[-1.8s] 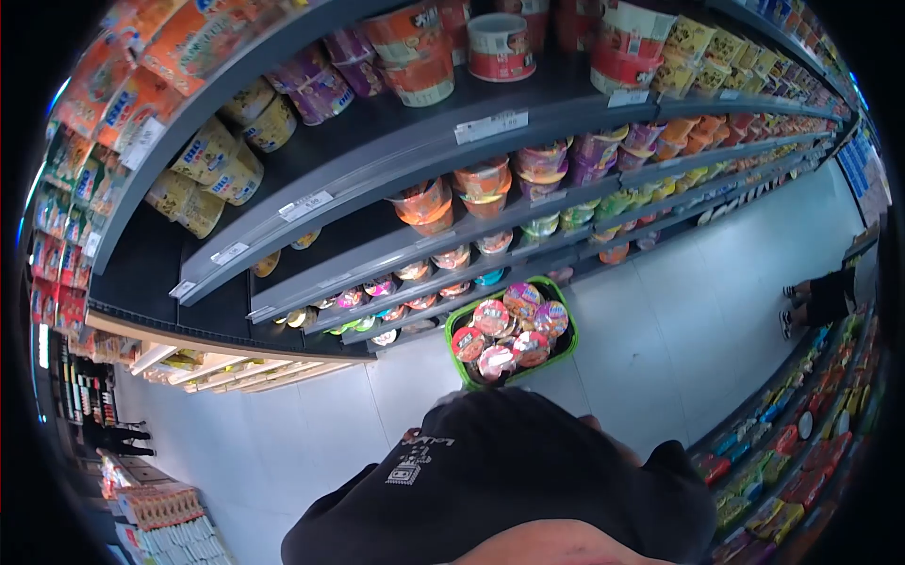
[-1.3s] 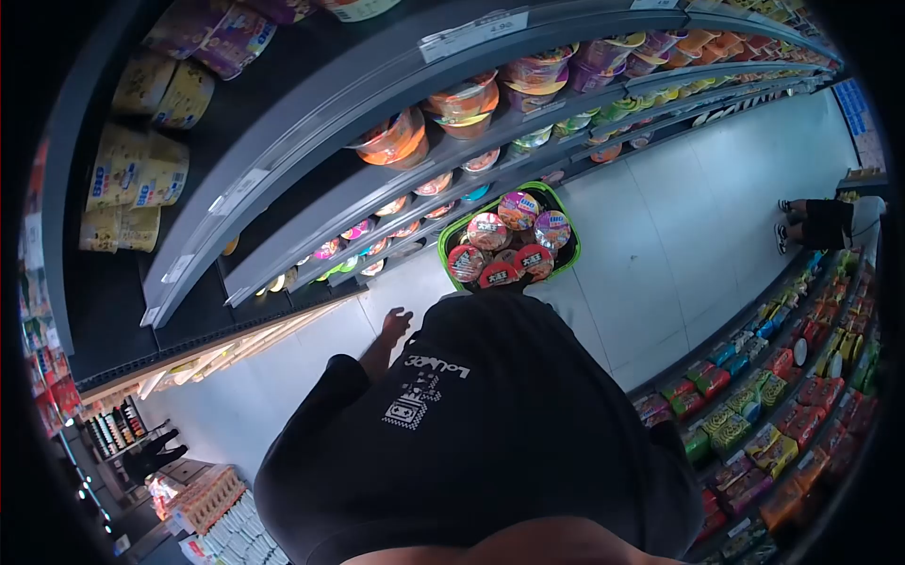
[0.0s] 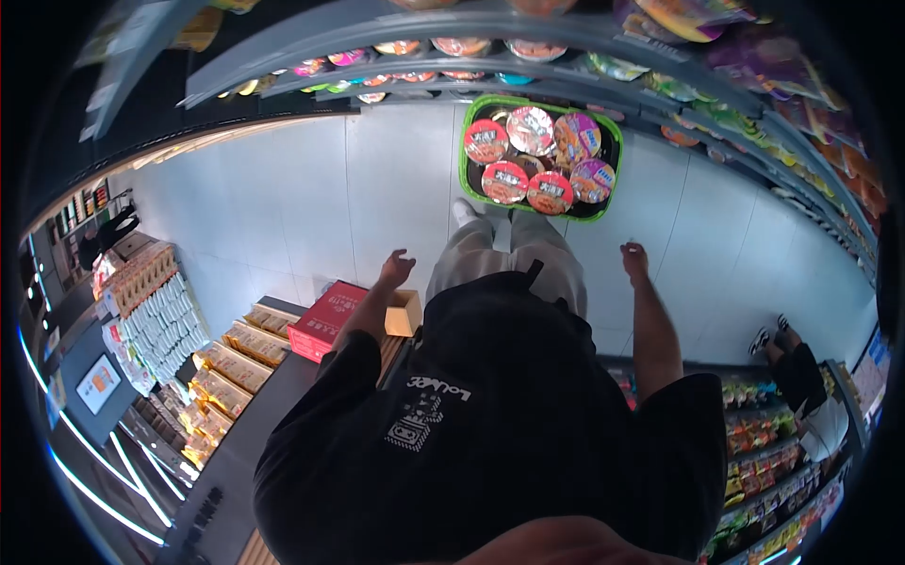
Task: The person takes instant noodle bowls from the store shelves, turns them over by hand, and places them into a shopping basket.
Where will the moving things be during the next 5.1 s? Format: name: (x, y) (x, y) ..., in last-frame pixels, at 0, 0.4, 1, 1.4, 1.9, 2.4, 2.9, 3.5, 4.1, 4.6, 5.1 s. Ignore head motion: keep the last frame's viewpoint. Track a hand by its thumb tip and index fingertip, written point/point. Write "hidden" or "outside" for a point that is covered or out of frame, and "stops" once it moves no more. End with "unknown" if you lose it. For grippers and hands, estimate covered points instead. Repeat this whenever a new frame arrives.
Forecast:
green shopping basket: (540, 158) (540, 158) (529, 167) (528, 169) (526, 170) (525, 171) (525, 171) (527, 169) (533, 167) (537, 157) (537, 157)
purple BIG noodle bowl: (593, 181) (593, 181) (593, 184) (594, 184) (596, 184) (596, 182) (597, 184) (596, 184) (596, 183) (593, 181) (621, 209)
red instant noodle bowl: (530, 130) (530, 130) (525, 143) (523, 146) hidden hidden hidden (524, 148) (525, 140) (526, 127) (526, 127)
left hand: (415, 260)/(403, 251) (440, 178)/(428, 172) (454, 139)/(458, 149) (455, 142)/(459, 151) (454, 143)/(458, 151) (453, 144)/(457, 152) (453, 143)/(457, 153) (455, 143)/(456, 152) (449, 144)/(453, 149) (408, 268)/(412, 272) (422, 273)/(416, 260)
right hand: (620, 246)/(626, 245) (617, 212)/(626, 217) (598, 198)/(612, 202) (598, 198)/(612, 201) (598, 198)/(613, 201) (598, 198)/(613, 199) (599, 196)/(613, 200) (599, 195)/(611, 199) (612, 196)/(618, 198) (601, 186)/(607, 188) (635, 229)/(631, 216)

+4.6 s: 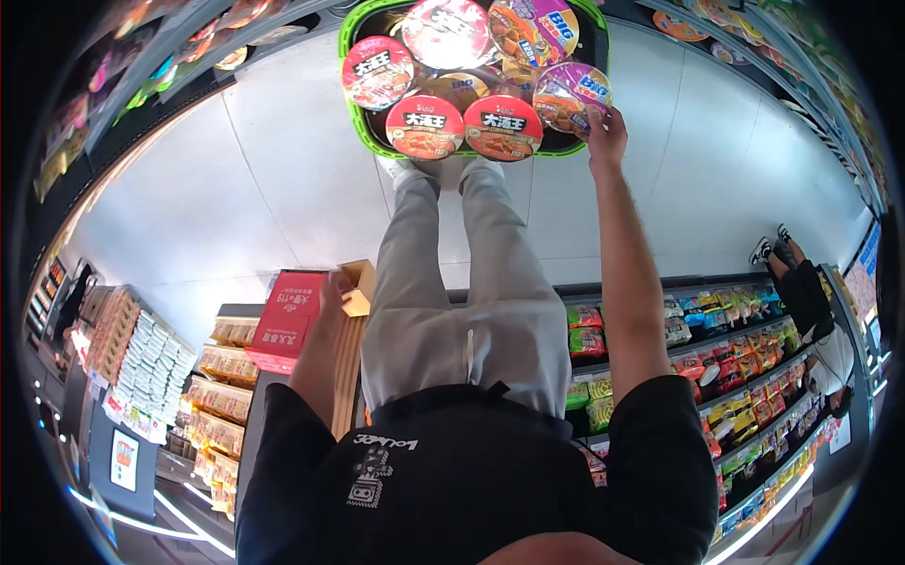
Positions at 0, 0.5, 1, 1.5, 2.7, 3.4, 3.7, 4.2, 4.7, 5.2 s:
purple BIG noodle bowl: (571, 97) (658, 180) hidden outside (618, 152) (558, 97) (567, 95) (562, 102) stops
red instant noodle bowl: (502, 129) (502, 129) (502, 129) (502, 129) (502, 129) (502, 129) (502, 129) (494, 124) (533, 144) hidden
left hand: (331, 271)/(340, 271) (323, 341)/(312, 314) unknown
right hand: (591, 107)/(596, 107) (688, 222)/(677, 191) unknown

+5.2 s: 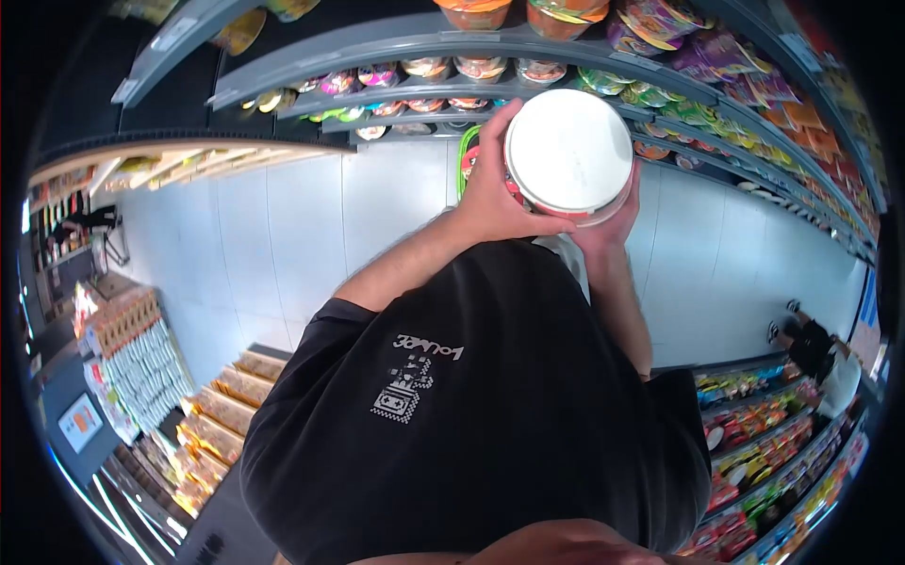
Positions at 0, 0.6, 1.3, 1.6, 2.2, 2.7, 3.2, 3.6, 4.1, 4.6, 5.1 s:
red instant noodle bowl: (567, 158) (670, 167) (629, 167) (632, 138) hidden hidden hidden hidden outside stops
left hand: (570, 232)/(513, 103) (675, 230)/(638, 142) (589, 300)/(582, 132) (534, 215)/(613, 145) (555, 261)/(580, 155) (529, 232)/(547, 152) (509, 225)/(526, 154) (508, 227)/(527, 160) (467, 211)/(480, 162) (436, 244)/(449, 226) (396, 274)/(410, 269)
right hand: (637, 168)/(596, 136) (748, 198)/(697, 123) (588, 344)/(693, 261) (617, 280)/(723, 176) unknown

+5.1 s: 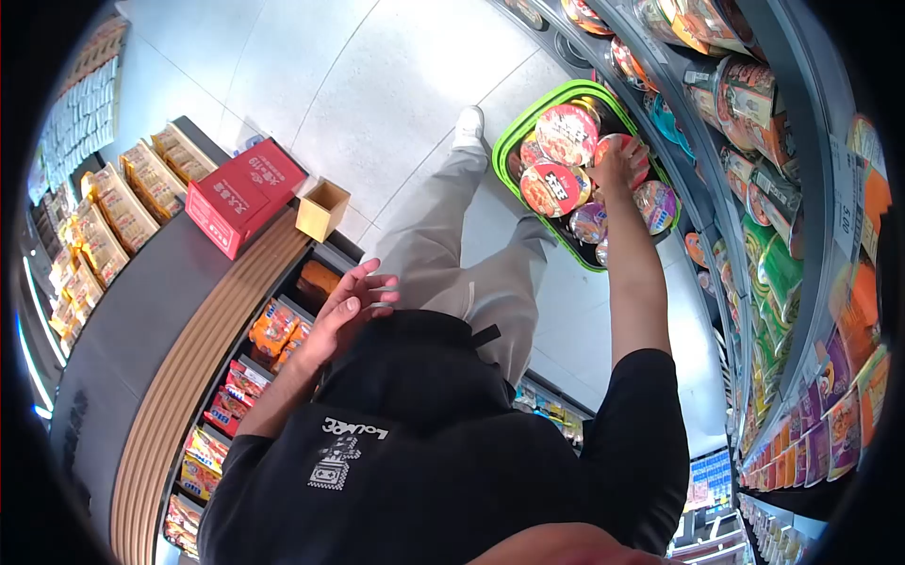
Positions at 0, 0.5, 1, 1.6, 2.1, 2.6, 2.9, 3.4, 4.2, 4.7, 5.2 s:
red instant noodle bowl: (621, 160) (647, 180) (645, 500) outside outside outside outside hidden hidden hidden hidden
left hand: (354, 302)/(380, 264) (395, 357)/(426, 294) outside outside outside outside unknown
right hand: (588, 171)/(620, 138) (630, 192)/(672, 188) (701, 486)/(703, 457) outside/(717, 547) outside/(740, 559) outside outside unknown

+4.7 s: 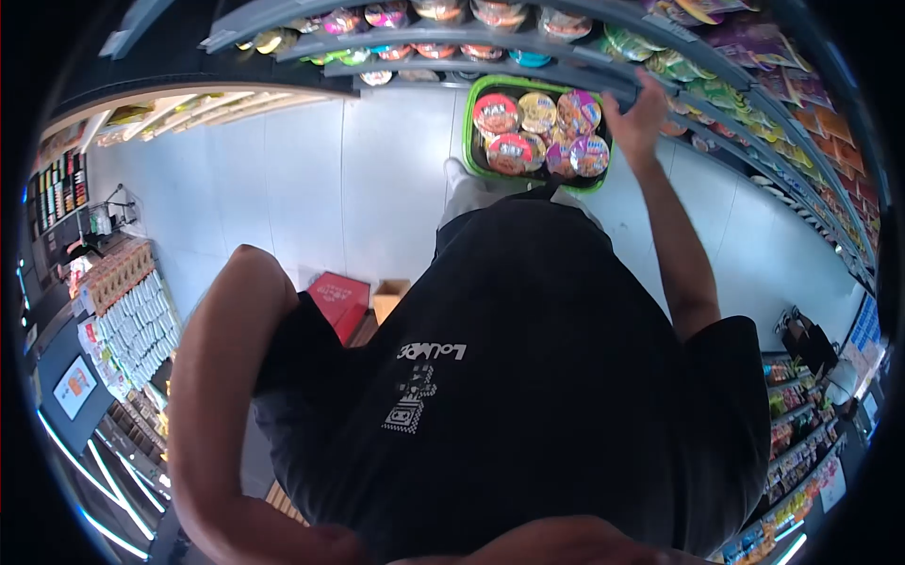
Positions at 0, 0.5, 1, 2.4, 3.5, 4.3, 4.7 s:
red instant noodle bowl: (511, 154) (502, 150) (509, 142) (668, 108) hidden hidden hidden
left hand: (353, 513)/(383, 524) (309, 332)/(323, 335) (411, 186)/(417, 164) (612, 196)/(613, 24) (547, 173)/(496, 52) (513, 161)/(470, 71) (434, 174)/(423, 156)
right hand: (607, 97)/(638, 75) (490, 168)/(518, 137) (498, 157)/(526, 129) (730, 150)/(694, 91) unknown

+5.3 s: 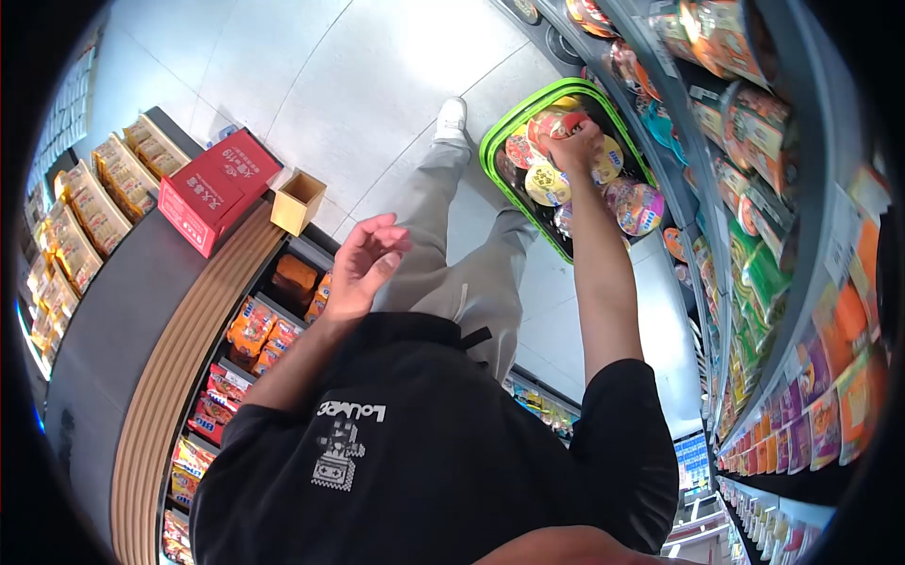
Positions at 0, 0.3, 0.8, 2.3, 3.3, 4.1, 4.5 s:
red instant noodle bowl: (560, 130) (613, 268) outside hidden hidden hidden hidden
left hand: (395, 259)/(394, 221) (485, 366)/(467, 265) outside unknown
right hand: (543, 141)/(580, 122) (657, 289)/(638, 224) (685, 538)/(709, 506) unknown

